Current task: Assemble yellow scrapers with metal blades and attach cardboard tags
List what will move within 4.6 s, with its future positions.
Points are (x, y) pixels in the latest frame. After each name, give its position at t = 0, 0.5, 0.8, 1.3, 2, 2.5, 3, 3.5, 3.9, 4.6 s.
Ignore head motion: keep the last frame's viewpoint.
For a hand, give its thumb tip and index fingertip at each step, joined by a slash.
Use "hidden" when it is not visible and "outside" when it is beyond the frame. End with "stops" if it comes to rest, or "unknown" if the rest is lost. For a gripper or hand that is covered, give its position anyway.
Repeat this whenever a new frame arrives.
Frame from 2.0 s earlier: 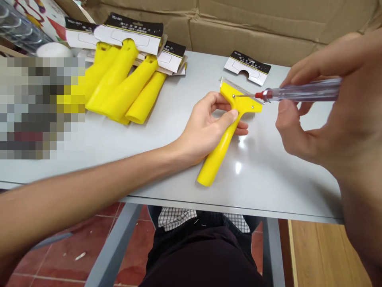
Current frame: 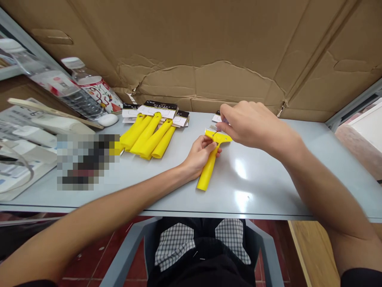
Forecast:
clear-handled screwdriver: (221, 128) (227, 129) (228, 128) (231, 128) (230, 128) (229, 128) (229, 126) (227, 126) (227, 128) (230, 127)
right hand: (219, 124)/(227, 126) (219, 117)/(228, 124) (223, 123)/(234, 126) (223, 127)/(232, 125) (226, 124)/(232, 129) (227, 127)/(230, 128) (228, 119)/(236, 125) (229, 128)/(224, 125) (230, 128)/(224, 130) (226, 129)/(226, 123)

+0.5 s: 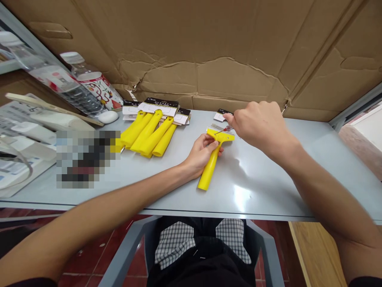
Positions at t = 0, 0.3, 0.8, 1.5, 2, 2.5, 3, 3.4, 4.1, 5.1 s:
right hand: (221, 115)/(230, 122) (225, 121)/(236, 124) (225, 125)/(234, 124) (228, 123)/(234, 127) (229, 125)/(231, 127) (231, 117)/(238, 123) (231, 127)/(226, 123) (232, 126)/(226, 129) (228, 127)/(228, 122) (234, 127)/(227, 126)

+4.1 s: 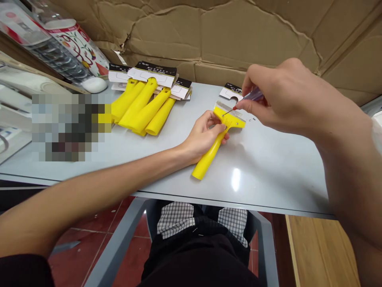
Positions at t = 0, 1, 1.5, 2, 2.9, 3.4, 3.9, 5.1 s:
right hand: (240, 102)/(239, 96) (248, 101)/(238, 101) (248, 106)/(239, 103) (248, 107)/(244, 96) (244, 103)/(248, 99) (247, 108)/(246, 96) (250, 105)/(243, 94) (246, 105)/(244, 99)

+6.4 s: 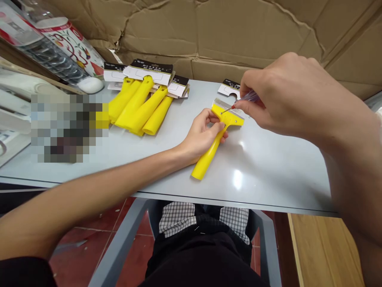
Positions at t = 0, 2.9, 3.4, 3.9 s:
yellow scraper: (214, 143) (215, 144) (215, 142) (212, 133)
clear-handled screwdriver: (244, 100) hidden (262, 111) (256, 117)
left hand: (224, 124)/(221, 118) (226, 124)/(221, 119) (225, 122)/(222, 118) (219, 115)/(219, 108)

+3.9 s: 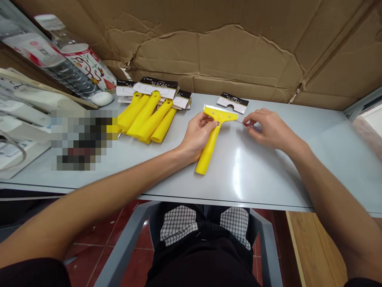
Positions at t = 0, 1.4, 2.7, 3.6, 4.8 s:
yellow scraper: (212, 140) (219, 144) (219, 145) (219, 143) (202, 102)
clear-handled screwdriver: (251, 125) (250, 135) stops
black and white cardboard tag: (233, 102) (233, 102) (244, 106) (255, 92) (229, 133)
left hand: (219, 124)/(218, 118) (226, 129)/(219, 120) (227, 129)/(219, 119) (225, 126)/(218, 118) (198, 96)/(185, 94)
right hand: (250, 129)/(243, 127) (251, 120)/(239, 114) (253, 110)/(257, 111) (256, 107)/(262, 110) (250, 135)/(250, 136)

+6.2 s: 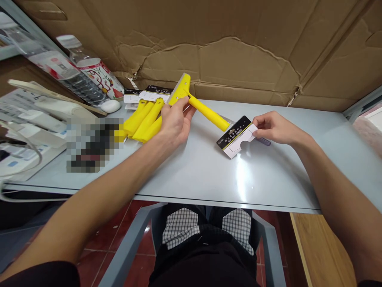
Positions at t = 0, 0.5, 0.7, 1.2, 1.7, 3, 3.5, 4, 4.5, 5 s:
yellow scraper: (199, 107) (203, 111) (205, 111) (210, 117) (209, 114) (233, 150) (235, 144) (241, 139) (236, 147) (232, 154)
clear-handled screwdriver: (258, 138) (258, 138) (258, 138) (258, 138) (258, 138) (258, 138) hidden hidden hidden (251, 130)
black and white cardboard tag: (237, 136) (236, 139) (234, 131) (221, 136) (223, 130) (224, 125) (223, 119) (228, 120) (225, 123) (224, 131)
left hand: (188, 99)/(177, 96) (191, 101)/(182, 95) (192, 101)/(184, 96) (202, 106)/(189, 95) (200, 106)/(187, 94) (223, 118)/(225, 119) (225, 125)/(222, 117) (226, 126)/(224, 117) (222, 125)/(219, 117) (218, 130)/(220, 132)
right hand: (246, 138)/(258, 138) (246, 133)/(251, 135) (245, 127)/(250, 132) (235, 129)/(240, 134) (233, 125)/(243, 133) (233, 123)/(244, 130) (228, 129)/(241, 117) (231, 129)/(243, 111) (232, 137)/(237, 111) (252, 134)/(247, 132)

